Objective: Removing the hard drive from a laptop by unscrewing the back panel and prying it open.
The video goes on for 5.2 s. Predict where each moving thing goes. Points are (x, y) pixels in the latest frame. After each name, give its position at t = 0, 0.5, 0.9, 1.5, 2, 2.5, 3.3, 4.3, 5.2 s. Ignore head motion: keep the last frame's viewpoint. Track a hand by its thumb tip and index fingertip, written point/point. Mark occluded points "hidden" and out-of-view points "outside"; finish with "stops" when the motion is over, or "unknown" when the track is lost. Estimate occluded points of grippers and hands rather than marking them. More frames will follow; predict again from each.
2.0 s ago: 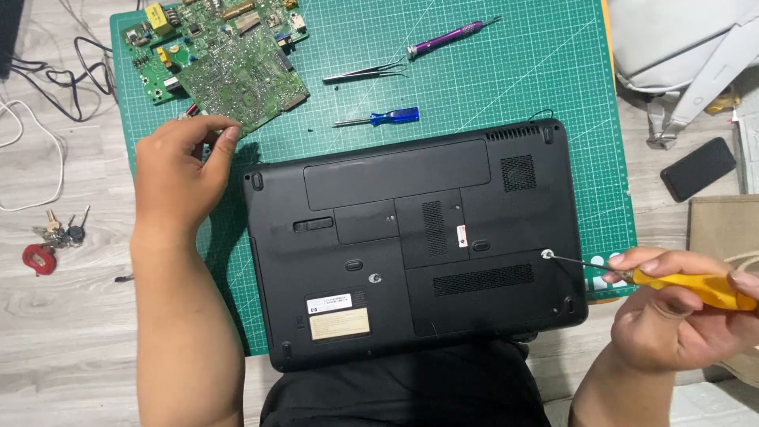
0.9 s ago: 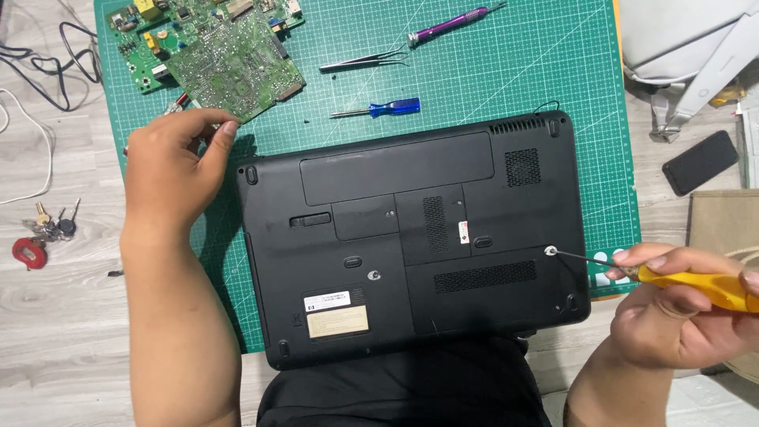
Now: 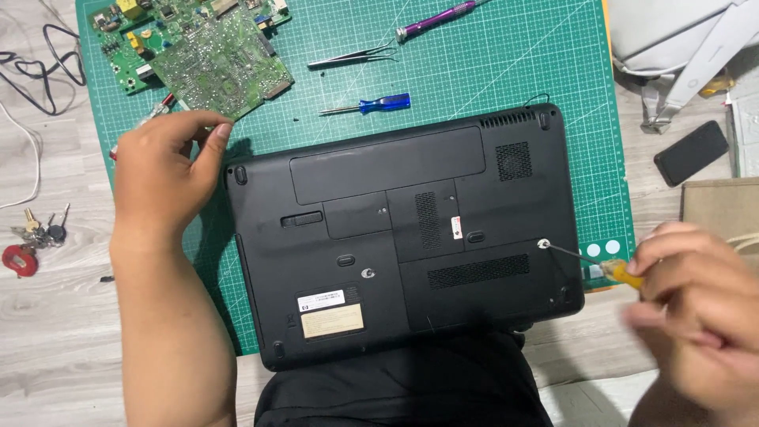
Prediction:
yellow-handled screwdriver: (626, 276) (604, 260) (616, 262) (617, 279) (636, 270) (612, 270) (640, 272) (633, 262) (629, 290)
left hand: (218, 132)/(222, 121) (537, 262)/(583, 231) (591, 278)/(625, 262) (574, 284)/(604, 266) (600, 276)/(589, 248) (577, 281)/(609, 271) (596, 283)/(611, 261) (589, 269)/(646, 240) (592, 296)/(613, 283)
right hand: (618, 310)/(682, 350) (624, 260)/(621, 207) (626, 267)/(665, 245) (639, 347)/(653, 295) (671, 311)/(669, 268) (645, 359)/(616, 293) (711, 310)/(696, 262) (674, 351)/(638, 313) (657, 359)/(689, 281)

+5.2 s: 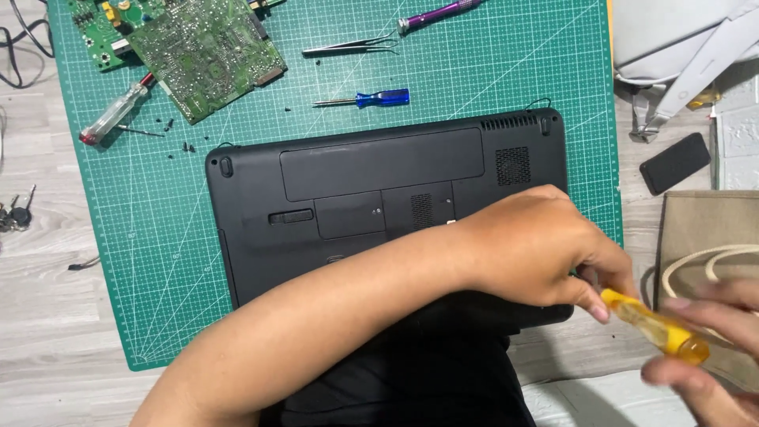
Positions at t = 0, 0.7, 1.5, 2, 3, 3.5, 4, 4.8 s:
yellow-handled screwdriver: (629, 311) (631, 308) (650, 301) (630, 307) (648, 302) (613, 299) (694, 348) (572, 300)
black laptop: (396, 228) (396, 228) (396, 228) (396, 228) (396, 228) (396, 228) (396, 228) (388, 241)
left hand: (598, 318)/(621, 307) (593, 312)/(608, 294) (607, 309)/(616, 286) (584, 276)/(609, 293) (599, 297)/(602, 279) (519, 291)/(548, 227) (199, 286)/(175, 248) (264, 318)/(219, 244)
right hand: (645, 376)/(682, 302) (660, 386)/(682, 314) (704, 360)/(714, 307) (659, 382)/(644, 374) (721, 333)/(719, 325) (641, 355)/(670, 365) (691, 353)/(711, 330) (546, 310)/(549, 256)

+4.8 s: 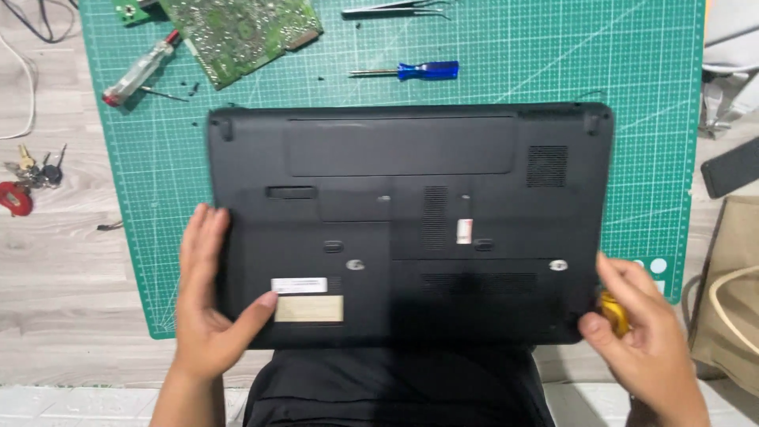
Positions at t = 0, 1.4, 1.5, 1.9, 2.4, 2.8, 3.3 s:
yellow-handled screwdriver: (612, 312) outside (705, 415) (690, 394) (711, 346) (649, 323) (643, 311)
left hand: (270, 296)/(227, 217) (543, 396)/(518, 389) (547, 378)/(520, 373) (504, 348)/(493, 346) (501, 323)/(525, 273) stops
right hand: (579, 319)/(591, 259) outside outside/(755, 393) (693, 362)/(693, 360) (687, 364)/(702, 375) (657, 372)/(730, 383) (623, 345)/(671, 397)

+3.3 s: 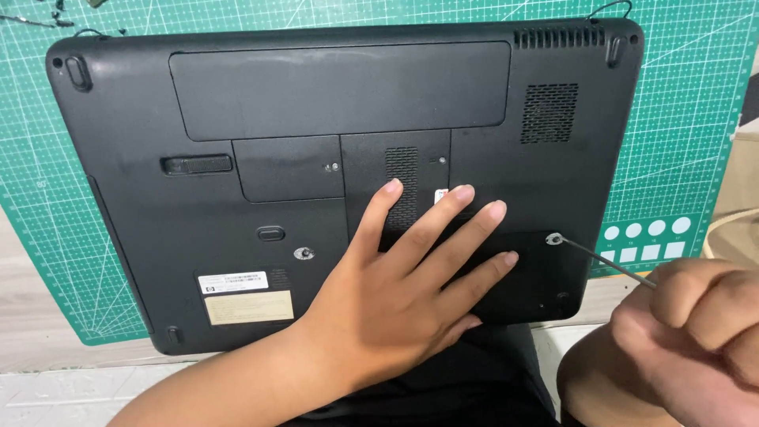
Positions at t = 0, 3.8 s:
yellow-handled screwdriver: (646, 282) (674, 354)
left hand: (477, 315)/(508, 249) (614, 314)/(644, 340)

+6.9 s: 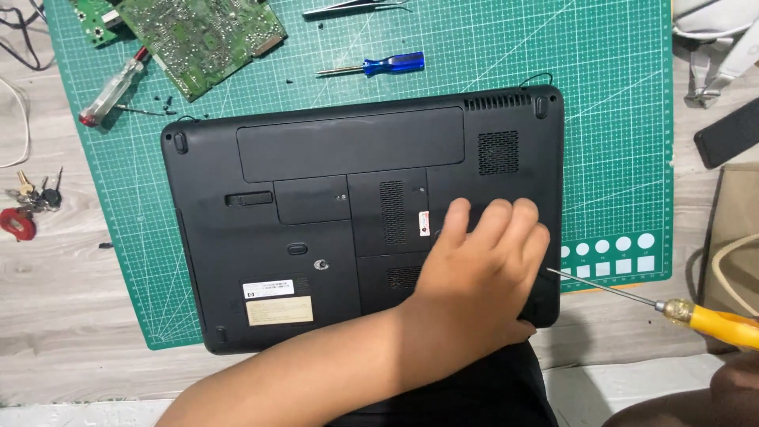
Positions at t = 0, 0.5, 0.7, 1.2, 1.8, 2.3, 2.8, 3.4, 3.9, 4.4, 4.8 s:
yellow-handled screwdriver: (682, 314) (677, 305) (663, 305) (642, 297) (618, 309) (613, 303) (607, 295) (639, 343) (595, 301) (617, 317) (602, 312)
left hand: (528, 317)/(526, 223) (525, 319)/(518, 218) (515, 317)/(520, 221) (495, 308)/(512, 228) (495, 308)/(517, 229) (546, 330)/(613, 268) (568, 297)/(611, 282) (563, 305)/(600, 297) (550, 303)/(619, 295) (587, 332)/(605, 311) (565, 313)/(617, 309)

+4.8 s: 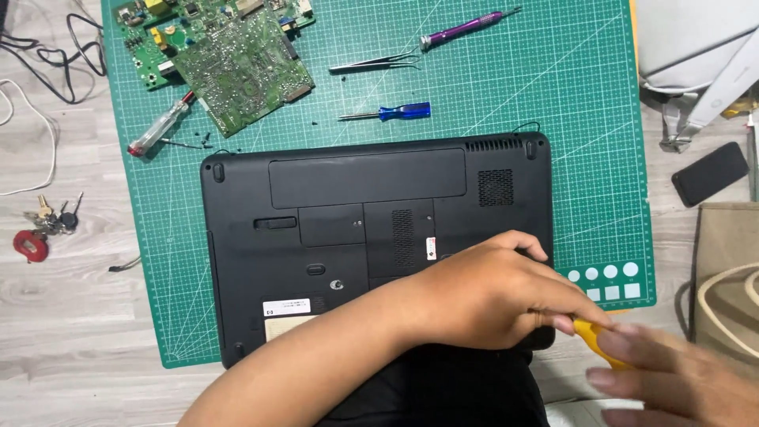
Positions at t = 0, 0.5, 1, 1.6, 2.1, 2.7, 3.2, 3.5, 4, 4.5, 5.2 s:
yellow-handled screwdriver: (593, 336) (613, 336) (613, 353) (635, 345) (643, 343) (653, 352) (650, 359) (662, 372) (642, 379) (641, 380) (603, 378)
left hand: (553, 327)/(595, 321) (579, 334)/(619, 311) (581, 333)/(592, 328) (596, 345)/(627, 328) (595, 329)/(591, 330) (559, 290)/(559, 288) (531, 306)/(539, 291) (514, 323)/(530, 286) (510, 332)/(524, 288) (507, 342)/(528, 304) (506, 340)/(526, 301)
right hand: (629, 408)/(607, 360) (638, 380)/(629, 365) (608, 399)/(648, 357) (621, 407)/(621, 400) (680, 394)/(716, 367) (646, 371)/(678, 371) (702, 395)/(731, 382) (709, 390)/(705, 369) (713, 426)/outside outside/(670, 423) (613, 416)/(615, 418)

